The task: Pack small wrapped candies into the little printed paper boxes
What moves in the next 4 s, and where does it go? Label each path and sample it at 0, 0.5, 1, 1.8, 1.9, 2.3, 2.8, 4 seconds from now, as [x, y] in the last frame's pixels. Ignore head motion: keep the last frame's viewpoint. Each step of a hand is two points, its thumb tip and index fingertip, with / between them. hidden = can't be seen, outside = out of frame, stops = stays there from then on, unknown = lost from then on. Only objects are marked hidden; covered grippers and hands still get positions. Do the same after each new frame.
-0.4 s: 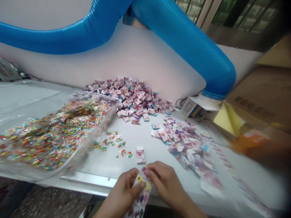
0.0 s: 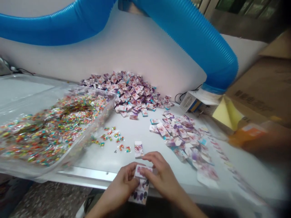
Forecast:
small purple printed paper box: [139, 150] [139, 150] [139, 150] [139, 150] [141, 148] [144, 153] [142, 158] [128, 157]
printed nail sticker strip: [141, 183] [140, 177] [144, 169] [155, 163] [162, 158] [162, 157] [152, 156] hidden
small wrapped candy: [128, 149] [128, 149] [128, 149] [128, 149] hidden hidden hidden [137, 147]
left hand: [146, 180]/[146, 172] [140, 161]/[142, 163] [140, 164]/[137, 156] [145, 156]/[143, 152] [147, 151]/[140, 144] [141, 156]/[143, 144] [141, 165]/[140, 152] [126, 164]/[126, 155]
right hand: [142, 170]/[141, 165] [142, 170]/[141, 174] [142, 170]/[145, 165] [161, 161]/[159, 165] [166, 159]/[165, 162] [168, 156]/[166, 159] [158, 156]/[156, 159] [136, 150]/[138, 151]

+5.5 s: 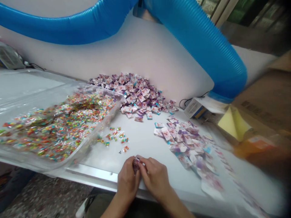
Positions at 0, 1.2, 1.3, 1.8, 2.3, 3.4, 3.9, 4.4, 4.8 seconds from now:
right hand: [143, 163]/[138, 161] [137, 166]/[134, 165] [137, 165]/[134, 166] [137, 165]/[134, 165] [136, 166]/[134, 167] [140, 162]/[143, 158] [141, 164]/[141, 167] [144, 165]/[143, 167] [142, 164]/[140, 167]

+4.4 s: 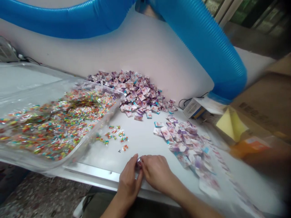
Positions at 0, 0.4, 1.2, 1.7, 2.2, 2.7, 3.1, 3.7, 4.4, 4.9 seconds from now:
small blue printed paper box: [159, 125] [159, 125] [159, 125] [159, 125] [159, 125] [159, 125] [159, 125] [159, 125] [156, 123] [138, 142]
left hand: [139, 168]/[138, 156] [138, 168]/[136, 157] [139, 168]/[137, 156] [137, 162]/[138, 162] [139, 158]/[139, 157] [139, 156]/[138, 156] [137, 161]/[138, 155] [136, 161]/[138, 157] [135, 158]/[134, 155] [140, 148]/[136, 140]
right hand: [144, 164]/[143, 167] [142, 163]/[140, 166] [141, 160]/[143, 160] [140, 166]/[136, 163] [143, 159]/[137, 158] [145, 168]/[137, 160] [143, 168]/[135, 156] [142, 167]/[136, 155] [152, 126]/[153, 123] [210, 147]/[205, 143]

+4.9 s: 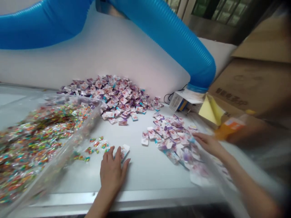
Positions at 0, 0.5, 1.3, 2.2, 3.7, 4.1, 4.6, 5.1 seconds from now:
small blue printed paper box: [124, 151] [129, 157] [124, 163] stops
printed nail sticker strip: hidden [219, 161] [212, 163] [176, 207] [129, 207] [130, 211] [133, 197] [136, 189]
left hand: [126, 158]/[121, 149] [130, 165]/[127, 156] [141, 169]/[139, 159] [167, 176]/[167, 178] [138, 190]/[139, 183] [133, 184]/[133, 178] [134, 193]/[135, 188] [136, 192]/[132, 194]
right hand: [195, 139]/[190, 135] [211, 149]/[209, 143] [214, 149]/[210, 142] [178, 175]/[171, 166] [136, 189]/[139, 193] [137, 182]/[135, 184] [136, 190]/[136, 195] [139, 180]/[139, 186]

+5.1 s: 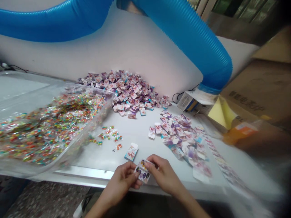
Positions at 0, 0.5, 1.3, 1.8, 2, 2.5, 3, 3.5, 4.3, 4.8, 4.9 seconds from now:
small blue printed paper box: [131, 152] [131, 152] [131, 152] [139, 149] [138, 154] [131, 158] [116, 157] [127, 157] [130, 159] [126, 162] [125, 161]
printed nail sticker strip: [143, 172] [143, 171] [140, 165] [154, 153] [147, 149] hidden hidden hidden hidden hidden hidden
small orange wrapped candy: [119, 147] [119, 147] [119, 147] [119, 147] [119, 147] [119, 147] [121, 146] [129, 152] hidden hidden hidden
left hand: [144, 172]/[139, 174] [141, 166]/[135, 158] [140, 161]/[139, 162] [135, 156]/[138, 151] [136, 158]/[139, 148] [127, 166]/[132, 157] [115, 164]/[114, 152] [125, 160]/[126, 149] [131, 162]/[128, 154] [125, 161]/[125, 163] [126, 161]/[123, 163]
right hand: [146, 164]/[146, 169] [143, 171]/[145, 173] [144, 165]/[143, 166] [159, 153]/[158, 156] [153, 150]/[151, 151] [133, 159]/[135, 156] [122, 149]/[121, 149] [134, 153]/[132, 154] [137, 156]/[132, 154] [130, 160]/[127, 163] [129, 160]/[127, 163]

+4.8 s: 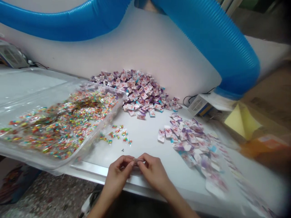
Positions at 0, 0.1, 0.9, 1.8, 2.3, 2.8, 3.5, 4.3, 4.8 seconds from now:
left hand: [136, 163]/[135, 164] [137, 163]/[133, 164] [138, 162]/[136, 160] [137, 162]/[136, 158] [136, 162]/[136, 158] [136, 164]/[136, 159] [135, 164]/[137, 159] [134, 160]/[133, 153] unknown
right hand: [140, 162]/[137, 165] [139, 162]/[137, 165] [141, 163]/[138, 160] [141, 161]/[137, 164] [146, 169]/[136, 161] [139, 166]/[132, 159] [143, 169]/[133, 158] [230, 152]/[227, 146] [231, 160]/[225, 157]

